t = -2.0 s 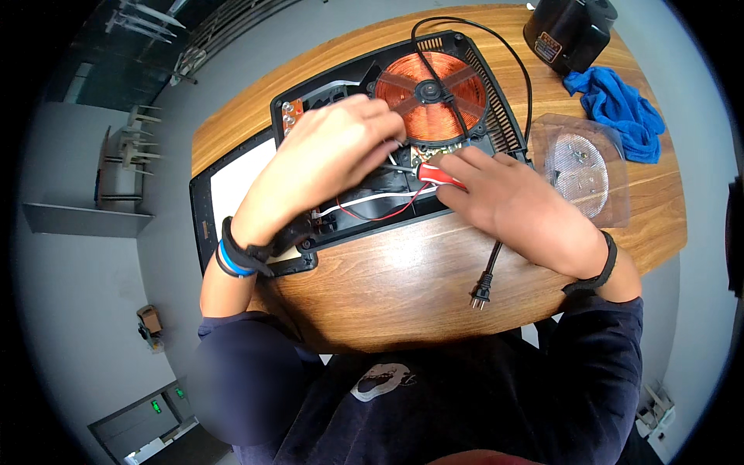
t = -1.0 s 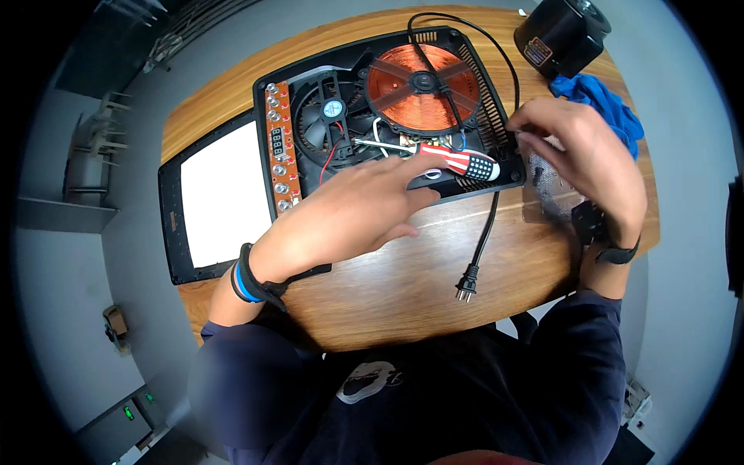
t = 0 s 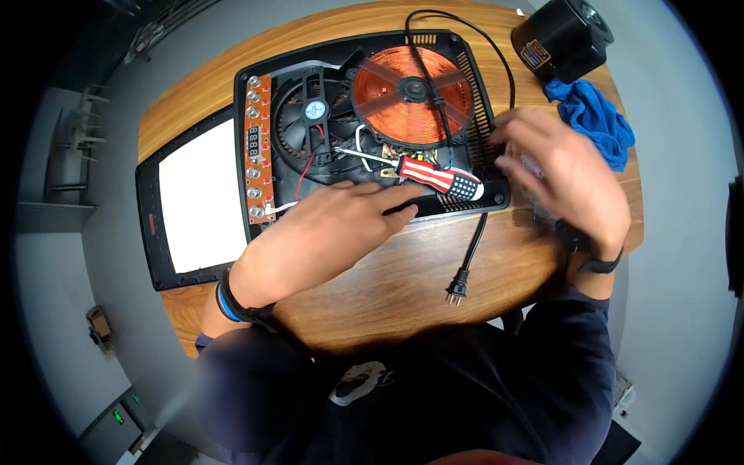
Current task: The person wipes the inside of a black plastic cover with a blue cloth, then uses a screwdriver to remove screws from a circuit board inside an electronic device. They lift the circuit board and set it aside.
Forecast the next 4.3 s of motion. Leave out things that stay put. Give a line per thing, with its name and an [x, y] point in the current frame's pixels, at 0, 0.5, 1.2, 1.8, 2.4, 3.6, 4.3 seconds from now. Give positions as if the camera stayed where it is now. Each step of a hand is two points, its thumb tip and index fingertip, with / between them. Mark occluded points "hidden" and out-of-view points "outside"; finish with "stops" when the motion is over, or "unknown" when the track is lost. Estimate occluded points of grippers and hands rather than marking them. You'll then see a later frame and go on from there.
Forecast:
stars-and-stripes screwdriver: [423, 173] [422, 176] [569, 120] [565, 119] [555, 142] [555, 142] [550, 138]
copper induction coil in black frame: [413, 91] [413, 91] [413, 91] [413, 91] [405, 94] [392, 94] [365, 102]
black power cord with plug: [509, 72] [509, 72] [516, 80] [362, 23] [468, 244] stops
left hand: [363, 225]/[411, 204] [373, 226]/[395, 209] [416, 170]/[460, 122] [375, 156]/[359, 130] [392, 158]/[452, 56] [370, 160]/[432, 28] [380, 192]/outside
right hand: [511, 163]/[509, 141] [467, 199]/[466, 165] [581, 144]/[583, 113] [585, 137]/[584, 103] [557, 161]/[570, 149] [563, 158]/[566, 133] [561, 157]/[564, 133]

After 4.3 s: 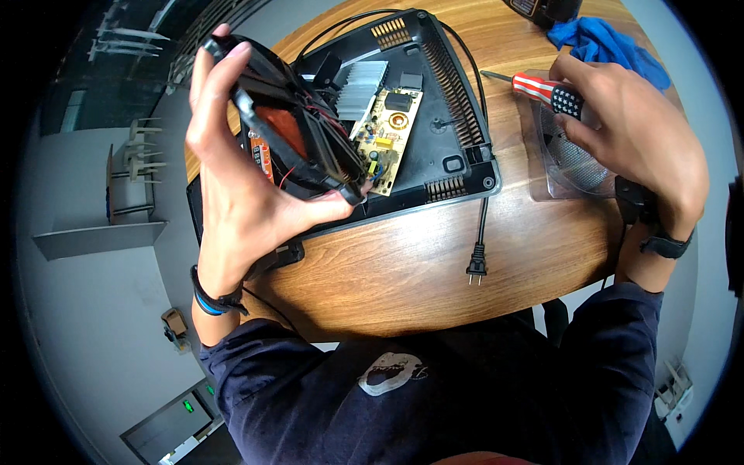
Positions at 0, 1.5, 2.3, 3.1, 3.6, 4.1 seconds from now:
stars-and-stripes screwdriver: [538, 88] [510, 86] [495, 104] [491, 94] stops
copper induction coil in black frame: [286, 119] [277, 128] [276, 128] [279, 127] [274, 131] [272, 129]
left hand: [355, 185]/[230, 45] [319, 177]/[229, 63] [318, 181]/[225, 68] [317, 181]/[223, 68] [332, 185]/[217, 58] [317, 178]/[216, 73]
right hand: [573, 112]/[569, 80] [553, 127]/[531, 95] [535, 161]/[511, 119] [537, 146]/[509, 111] [538, 128]/[500, 93] [536, 123]/[503, 94]

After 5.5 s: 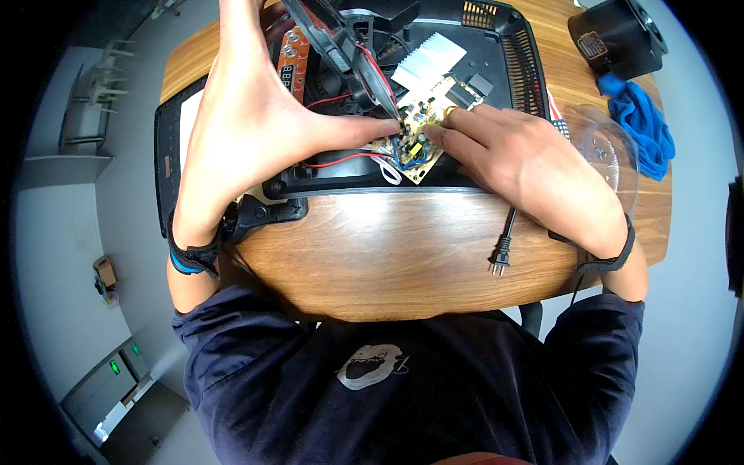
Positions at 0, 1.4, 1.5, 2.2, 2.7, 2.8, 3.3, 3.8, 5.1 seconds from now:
copper induction coil in black frame: [343, 55] [353, 59] [353, 58] [347, 48] [285, 20] [261, 23] [188, 84] [206, 112] hidden
circuit board with heat sink: [432, 116] [439, 131] [439, 130] [438, 128] [399, 94] [370, 92] [236, 129] [235, 144] [242, 127]
left hand: [387, 121]/outside [302, 93]/[301, 32] [301, 91]/[301, 33] [271, 55]/[286, 30] [243, 23]/[208, 30] [217, 41]/[190, 49] [156, 118]/[143, 117] [174, 148]/[170, 136] [281, 93]/[298, 44]
right hand: [472, 160]/[434, 129] [483, 118]/[387, 65] [483, 120]/[389, 63] [495, 121]/[416, 68] [474, 83]/[382, 32] [448, 73]/[352, 28] [291, 106]/[234, 75] [286, 140]/[232, 100] [556, 132]/[545, 109]

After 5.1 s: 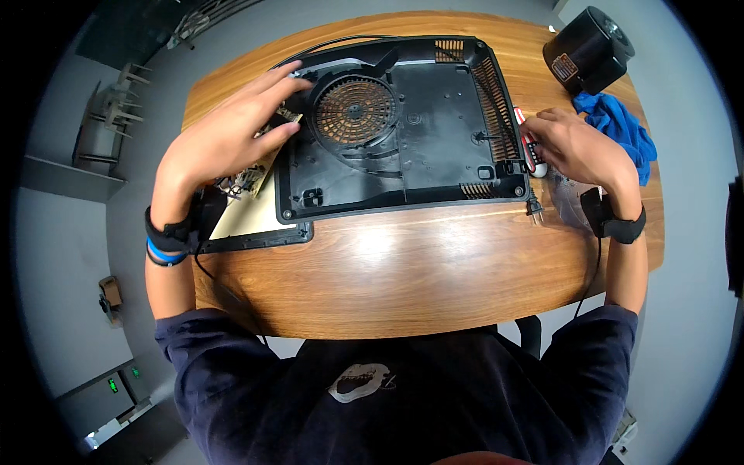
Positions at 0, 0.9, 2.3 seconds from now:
stars-and-stripes screwdriver: [527, 137] [531, 128] [540, 126]
left hand: [289, 128]/[303, 85] [293, 103]/[290, 80] [299, 135]/[295, 93]
right hand: [537, 152]/[525, 132] [527, 141]/[529, 127] [627, 134]/[627, 100]

